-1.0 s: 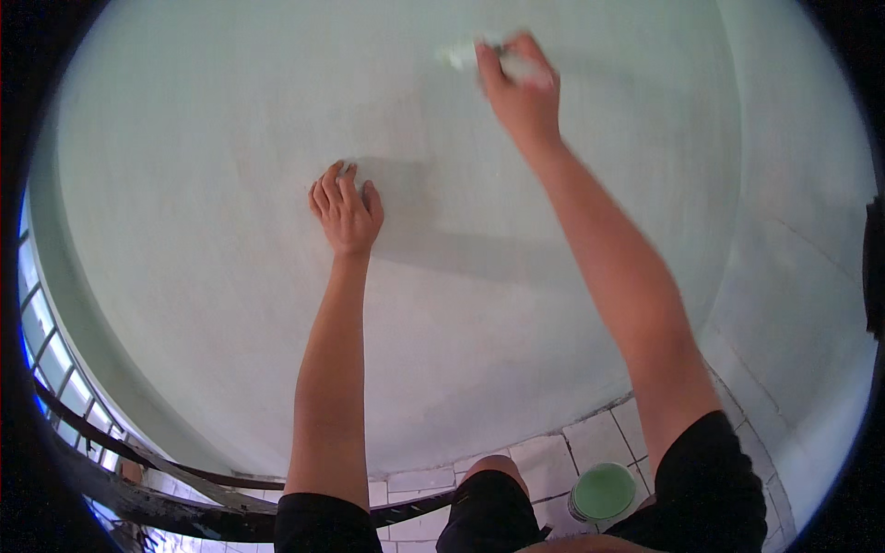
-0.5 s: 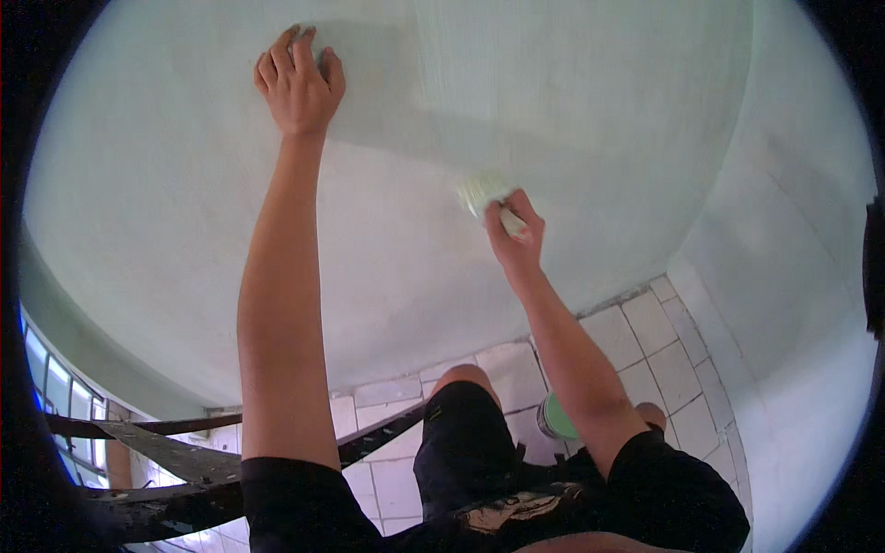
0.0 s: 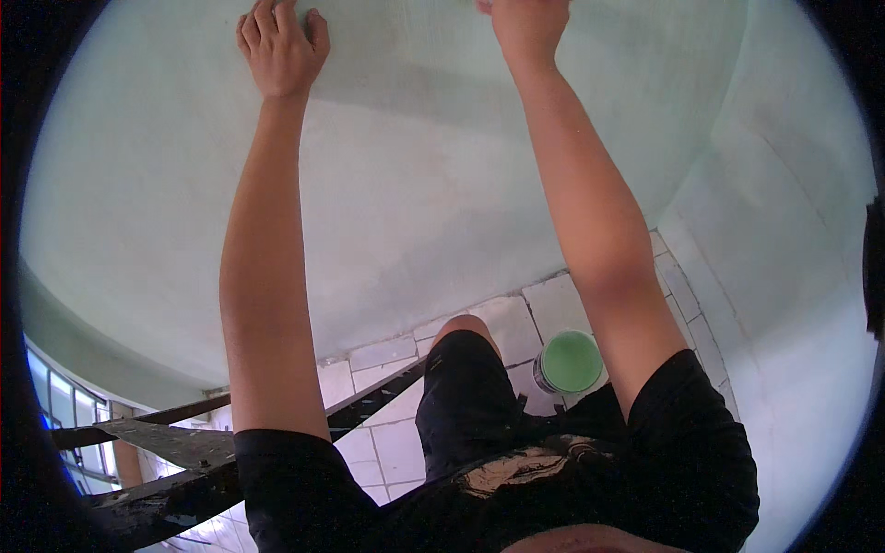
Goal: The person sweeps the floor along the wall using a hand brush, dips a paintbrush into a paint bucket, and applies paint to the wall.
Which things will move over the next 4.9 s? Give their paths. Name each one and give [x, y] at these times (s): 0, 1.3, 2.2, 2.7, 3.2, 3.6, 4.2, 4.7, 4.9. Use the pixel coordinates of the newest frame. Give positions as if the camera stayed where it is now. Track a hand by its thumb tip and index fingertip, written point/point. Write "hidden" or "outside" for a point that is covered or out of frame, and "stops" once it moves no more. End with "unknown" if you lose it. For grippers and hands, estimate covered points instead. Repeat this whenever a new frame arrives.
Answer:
paintbrush with pale handle: hidden [467, 174] [492, 51] [496, 112] [505, 173] [509, 210] [624, 309] [587, 343] [576, 349]
left hand: [315, 6]/outside [315, 9]/outside [309, 14]/outside [309, 12]/outside [318, 8]/outside [313, 9]/outside [439, 174]/[427, 169] [537, 361]/[532, 352] [546, 371]/[540, 363]
right hand: outside [469, 164]/[476, 162] [497, 37]/[509, 40] [489, 106]/[499, 108] outside [510, 210]/[513, 209] [622, 307]/[631, 304] [585, 343]/[589, 338] [574, 351]/[578, 345]

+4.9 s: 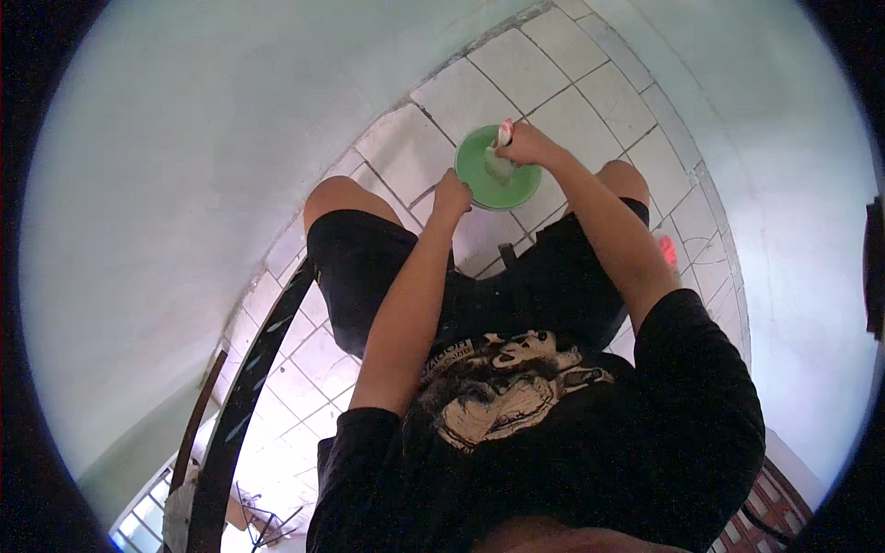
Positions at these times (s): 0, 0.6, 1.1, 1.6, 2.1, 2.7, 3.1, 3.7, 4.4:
paintbrush with pale handle: [501, 151] [484, 169] [498, 155] [523, 147] [527, 139] [518, 143] [514, 146] [519, 146] [569, 118]
bucket of green paint: [498, 169] [497, 164] [499, 164] [530, 145] stops
left hand: [473, 188]/[463, 178] [463, 181]/[462, 180] [474, 183]/[471, 177] [502, 166]/[494, 156] [507, 157]/[501, 153] [502, 161]/[500, 152] [505, 173]/[501, 157] [339, 81]/[354, 54] unknown
right hand: [499, 155]/[502, 145] [483, 178]/[484, 169] [497, 159]/[499, 152] [523, 150]/[531, 142] [517, 146]/[527, 142] [516, 143]/[521, 147] [511, 149]/[513, 149] [520, 149]/[523, 144] [578, 113]/[580, 112]

